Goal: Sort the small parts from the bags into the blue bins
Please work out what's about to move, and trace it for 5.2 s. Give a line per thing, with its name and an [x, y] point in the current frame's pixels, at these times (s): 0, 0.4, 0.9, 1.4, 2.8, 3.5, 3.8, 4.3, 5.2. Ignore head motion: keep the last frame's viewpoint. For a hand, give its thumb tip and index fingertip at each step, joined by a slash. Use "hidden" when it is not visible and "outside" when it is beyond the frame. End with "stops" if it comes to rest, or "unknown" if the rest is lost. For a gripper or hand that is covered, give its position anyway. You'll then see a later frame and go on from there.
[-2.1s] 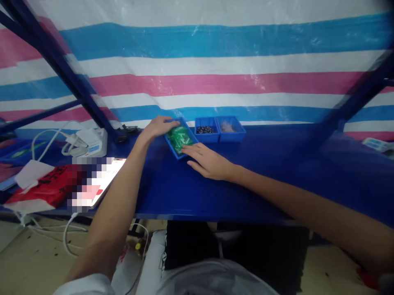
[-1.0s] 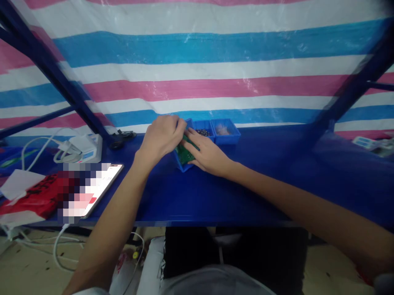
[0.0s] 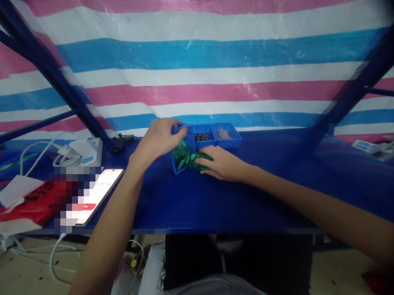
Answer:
blue plastic bin: [182, 150] [183, 148] [187, 143] [205, 135] [178, 139] [180, 134] [179, 135] [180, 139] [180, 139]
bunch of green parts bags: [191, 158] [200, 161] [203, 164] [200, 169] [201, 173] [201, 173] [201, 173] [200, 175] [207, 169]
left hand: [186, 128]/[185, 126] [185, 147]/[185, 121] [190, 148]/[191, 123] [201, 150]/[210, 120] [172, 127]/[172, 127] [196, 144]/[200, 141] [196, 144]/[200, 142] [190, 176]/[188, 155] [201, 168]/[195, 154]
right hand: [201, 172]/[195, 162] [214, 182]/[206, 165] [209, 190]/[204, 165] [196, 179]/[196, 154] [217, 149]/[214, 138] [222, 146]/[214, 140] [222, 147]/[214, 140] [208, 174]/[199, 161] [222, 172]/[213, 151]

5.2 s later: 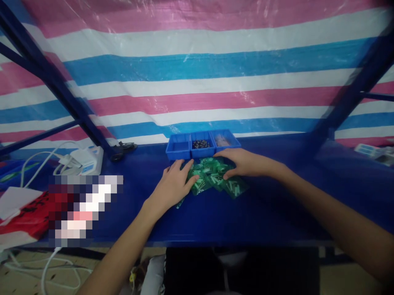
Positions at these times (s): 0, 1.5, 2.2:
left hand: [199, 176]/[194, 161] [185, 201]/[185, 178] [204, 199]/[201, 179]
right hand: [221, 180]/[212, 159] [216, 183]/[208, 169] [227, 193]/[214, 178]

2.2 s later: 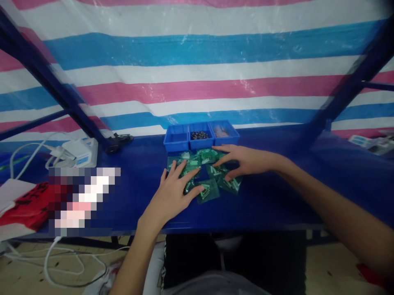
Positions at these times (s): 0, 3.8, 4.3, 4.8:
right hand: [225, 182]/[213, 168] [221, 154]/[216, 149] [221, 154]/[216, 150] [230, 140]/[222, 134]

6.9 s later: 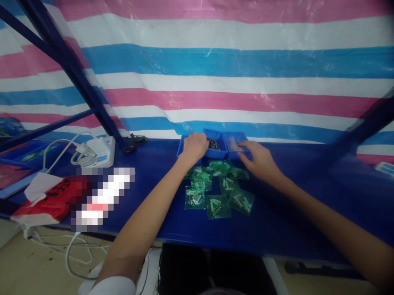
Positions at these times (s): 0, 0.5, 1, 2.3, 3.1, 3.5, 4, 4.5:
blue plastic bin: [214, 144] [213, 138] [231, 136] [232, 147] [227, 152] [223, 155] [221, 154] [219, 155]
blue plastic bin: [236, 145] [237, 148] hidden hidden hidden hidden [245, 150] [245, 150]
pile of small black parts: [213, 144] [212, 138] [231, 141] [233, 156] [229, 159] [225, 160] [220, 173] [218, 178]
left hand: [204, 141]/[201, 143] [203, 132]/[201, 138] [216, 135]/[213, 148] [224, 179]/[222, 162] [222, 194]/[228, 164] [225, 194]/[228, 163] [225, 189]/[226, 165] [224, 193]/[230, 161]
right hand: [240, 152]/[237, 147] [234, 140]/[232, 142] [236, 137]/[233, 137] [240, 154]/[244, 139] [237, 161]/[243, 139] [232, 165]/[237, 139] [229, 166]/[231, 141] [231, 172]/[230, 143]

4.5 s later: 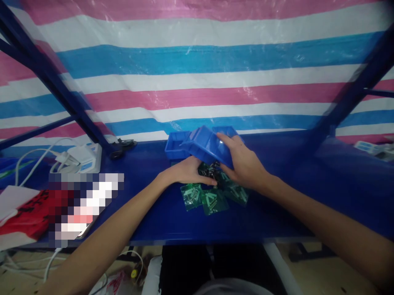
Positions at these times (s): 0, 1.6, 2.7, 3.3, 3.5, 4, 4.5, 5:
blue plastic bin: [208, 147] [199, 137] stops
blue plastic bin: [227, 134] [222, 138] [225, 139] [224, 138] [225, 139] [229, 135] [220, 134] [217, 140]
pile of small black parts: [211, 172] [212, 180] stops
bunch of clear parts bags: hidden hidden [222, 138] [222, 138] [223, 138] [227, 134] [221, 142] [217, 145]
left hand: [217, 185]/[220, 153] [190, 147]/[193, 144] [195, 147]/[196, 147] [196, 148]/[197, 149] [196, 147]/[197, 149] [206, 146]/[207, 139] [218, 141]/[209, 120] [218, 160]/[212, 136]
right hand: [222, 162]/[216, 133] [222, 133]/[219, 127] [236, 138]/[231, 138] [235, 138]/[233, 142] [236, 138]/[234, 143] [241, 132]/[240, 138] [231, 133]/[233, 129] [225, 142]/[230, 130]

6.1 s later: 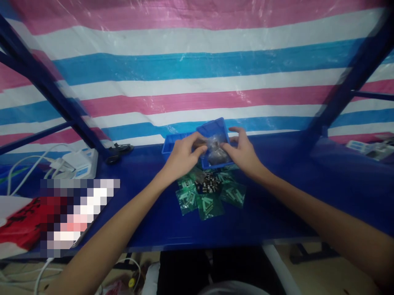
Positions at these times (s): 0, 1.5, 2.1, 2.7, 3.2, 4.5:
blue plastic bin: [215, 144] [213, 143] [219, 133] [216, 132] [212, 135] hidden
bunch of clear parts bags: [215, 152] [209, 160] [199, 167] [208, 168] [209, 170] [207, 173]
left hand: [207, 148]/[208, 145] [210, 151]/[209, 150] [198, 160]/[206, 147] [219, 168]/[220, 141] [210, 161]/[217, 142] [207, 150]/[204, 143]
right hand: [221, 145]/[228, 130] [221, 146]/[230, 125] [226, 141]/[235, 114] [224, 144]/[234, 114] [221, 149]/[230, 120] unknown

